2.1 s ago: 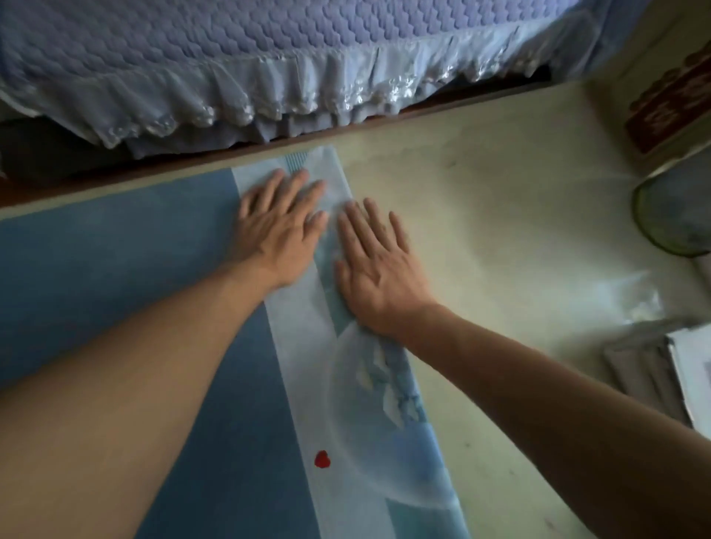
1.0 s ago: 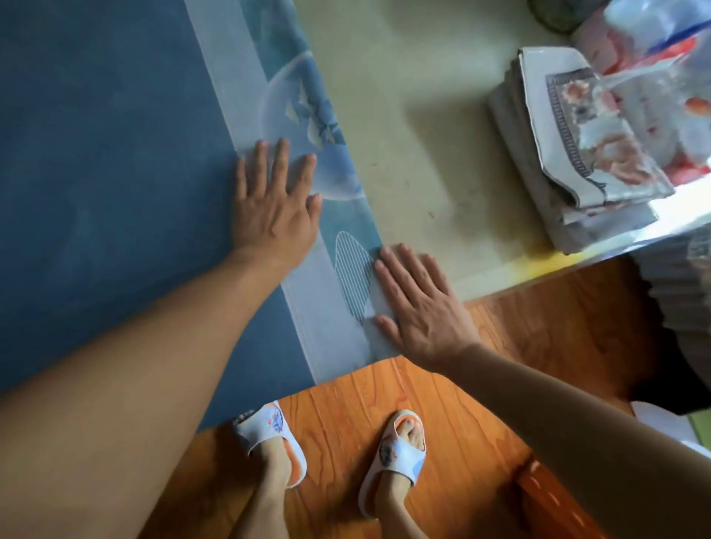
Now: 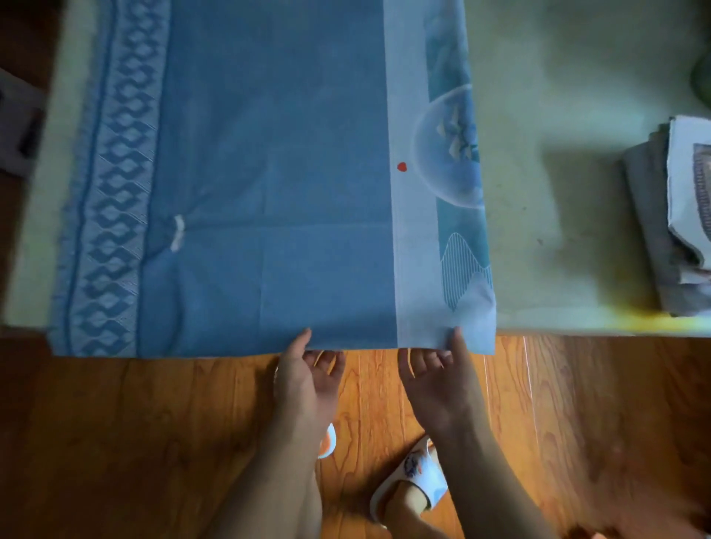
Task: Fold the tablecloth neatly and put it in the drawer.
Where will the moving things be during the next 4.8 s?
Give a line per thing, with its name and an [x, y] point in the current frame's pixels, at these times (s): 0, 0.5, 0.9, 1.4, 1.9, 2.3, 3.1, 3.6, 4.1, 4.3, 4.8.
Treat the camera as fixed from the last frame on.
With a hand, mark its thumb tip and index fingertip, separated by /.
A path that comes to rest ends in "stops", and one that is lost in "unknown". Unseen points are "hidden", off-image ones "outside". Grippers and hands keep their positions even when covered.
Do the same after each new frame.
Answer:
blue patterned tablecloth: [278, 161] [286, 169] [266, 130] [287, 80] [288, 81] [291, 173] [303, 206] [291, 198] [287, 195] [283, 192] [288, 194]
left hand: [312, 331]/[319, 327] [78, 309]/[90, 307] [9, 229]/[31, 224] [133, 2]/[136, 1] [169, 111]/[174, 121] [166, 223]/[165, 227] [132, 106]/[130, 97] [118, 135]/[136, 105] [128, 106]/[131, 99] [123, 112]/[129, 102] [125, 90]/[115, 95]
right hand: [448, 323]/[426, 322] [432, 309]/[430, 316] [475, 228]/[480, 229] outside [393, 103]/[399, 114] [415, 221]/[418, 226] [266, 100]/[260, 89] [270, 96]/[266, 82] [293, 83]/[284, 85] [291, 87]/[286, 91] [298, 85]/[291, 81]

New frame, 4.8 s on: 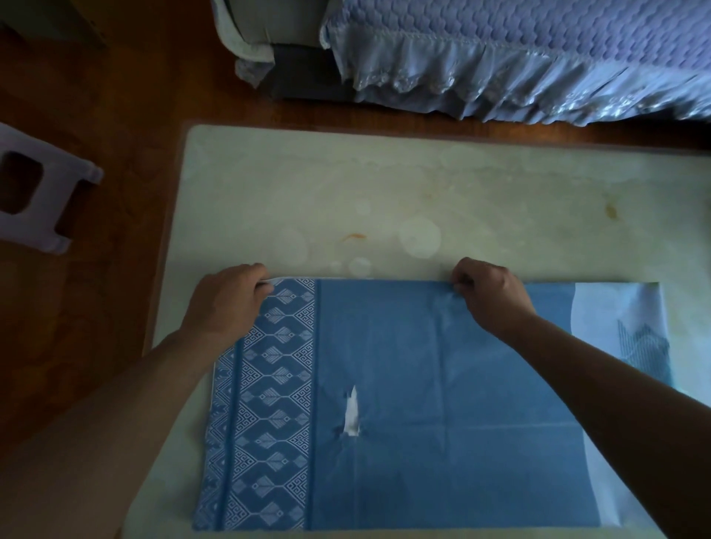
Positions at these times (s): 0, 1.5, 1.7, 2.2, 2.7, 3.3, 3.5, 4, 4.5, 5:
blue patterned tablecloth: [442, 402] [416, 396] [416, 396] [406, 398] [414, 398] [425, 401] [428, 400] [443, 402] stops
left hand: [267, 282]/[257, 291] [402, 351]/[382, 322] [415, 364]/[397, 332] [482, 354]/[460, 316] [483, 356]/[463, 312] [491, 342]/[467, 295] [489, 338]/[465, 292] [538, 361]/[502, 301] [513, 346]/[486, 307] [554, 448]/[542, 400]
right hand: [463, 287]/[457, 283] [531, 289]/[540, 268] [691, 394]/[700, 389] [673, 475]/[681, 491] [691, 501]/[694, 513] [686, 500]/[687, 529] [683, 494]/[683, 518] [703, 459]/outside [626, 327]/[639, 287] [611, 450]/[636, 411]

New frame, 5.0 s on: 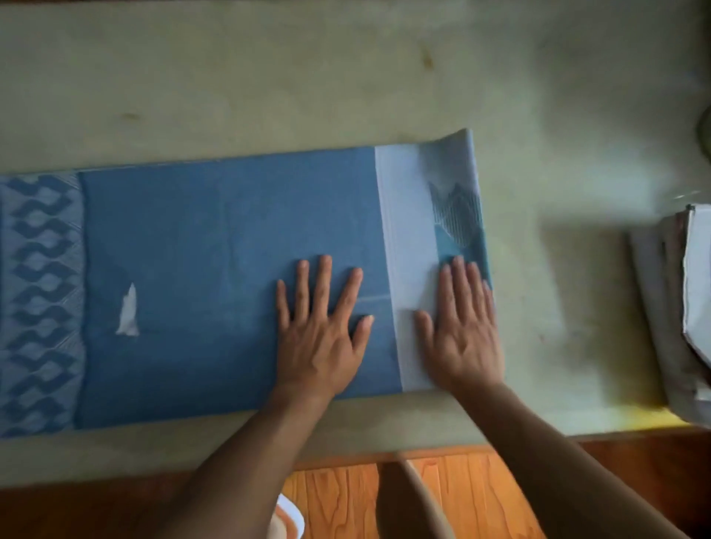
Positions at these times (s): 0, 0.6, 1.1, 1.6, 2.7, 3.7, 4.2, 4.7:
blue patterned tablecloth: [239, 283] [230, 286] [212, 294] [213, 289] [235, 290] [41, 315] [66, 296] [86, 306]
left hand: [363, 319]/[351, 272] [263, 367]/[237, 324] [270, 362]/[247, 316] [108, 359]/[79, 316] [152, 167]/[152, 172] [187, 247]/[176, 210] outside outside
right hand: [419, 311]/[449, 270] [472, 323]/[516, 308] [473, 316]/[460, 295] [441, 306]/[461, 303] [460, 301]/[487, 304] [269, 275]/[230, 266] outside [185, 315]/[208, 264]

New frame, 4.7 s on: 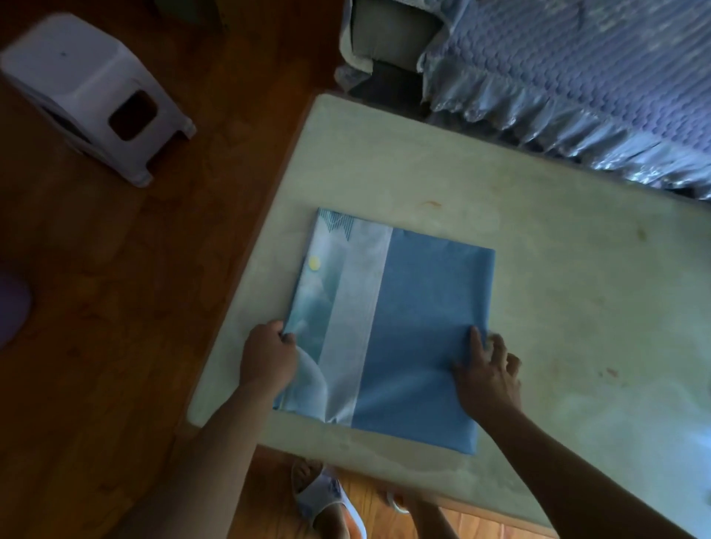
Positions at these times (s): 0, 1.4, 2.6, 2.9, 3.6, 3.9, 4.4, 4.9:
blue patterned tablecloth: [389, 328] [396, 322] [391, 322] [393, 323] [486, 349] [490, 358] [480, 357] [488, 350]
left hand: [286, 333]/[284, 346] [378, 313]/[382, 281] [415, 423]/[407, 430] [441, 418]/[446, 426] [405, 391]/[408, 384] [384, 358]/[382, 352] [377, 389]/[411, 344] [415, 344]/[422, 331]
right hand: [453, 360]/[475, 327] [416, 333]/[426, 297] [498, 257]/[517, 241] [477, 255]/[480, 255] [585, 454]/[574, 454] [582, 417]/[570, 390] [573, 417]/[561, 374] [585, 441]/[568, 379]

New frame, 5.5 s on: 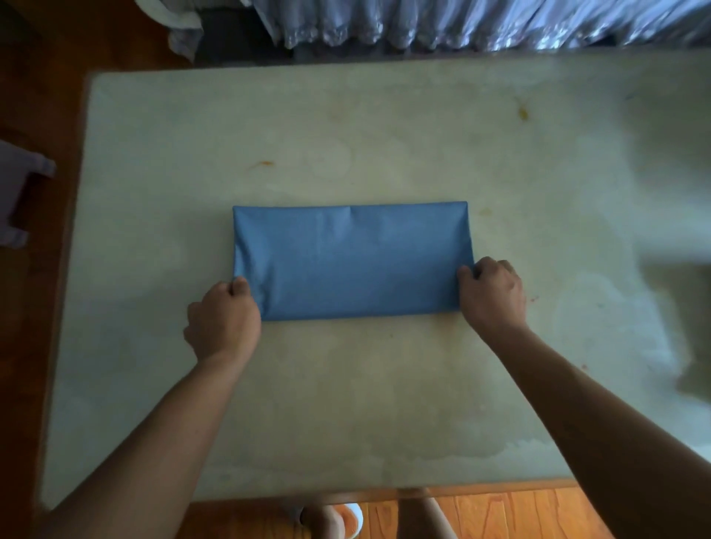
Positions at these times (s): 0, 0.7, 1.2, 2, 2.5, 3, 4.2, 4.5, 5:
wooden drawer with white front: hidden hidden hidden hidden hidden outside [293, 477] [293, 507] [292, 518]
left hand: [233, 276]/[237, 298] [241, 285]/[229, 293] [336, 260]/[325, 215] [319, 264]/[303, 218] [317, 285]/[290, 246] outside outside/[297, 521] outside outside
right hand: [470, 267]/[473, 282] [466, 266]/[471, 284] [357, 257]/[369, 216] [421, 239]/[435, 200] [396, 269]/[410, 228] outside/[451, 505] [421, 503]/[418, 447] [424, 505]/[418, 446] [424, 505]/[417, 437]

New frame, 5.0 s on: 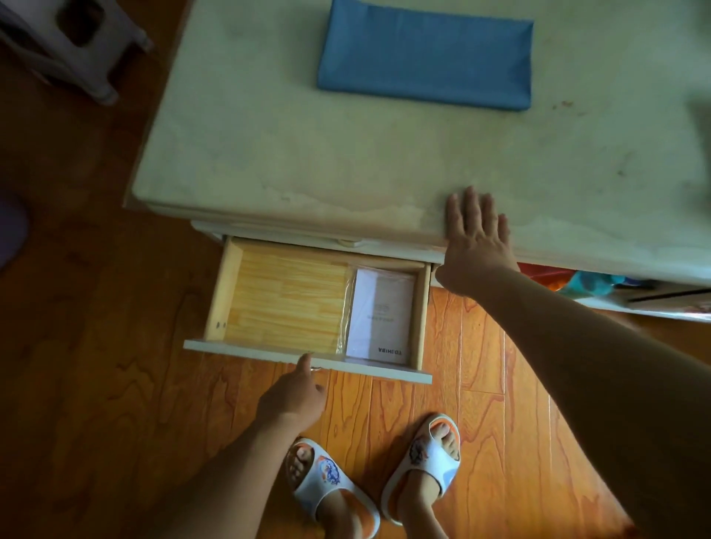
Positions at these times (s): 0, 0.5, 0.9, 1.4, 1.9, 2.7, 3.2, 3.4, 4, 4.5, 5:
folded cloth with orange flower print: outside outside outside outside outside outside outside outside outside [180, 365] [176, 314]
folded pale gray cloth: outside outside outside outside outside outside outside outside [602, 470] [347, 315] [296, 314]
left hand: [317, 380]/[306, 348] [458, 329]/[470, 363] outside outside outside outside outside outside outside [133, 390]/[121, 380] [136, 302]/[134, 301]
right hand: [450, 263]/[456, 194] outside outside outside outside outside outside outside [681, 523]/[699, 489] [372, 330]/[384, 309] [311, 312]/[323, 306]

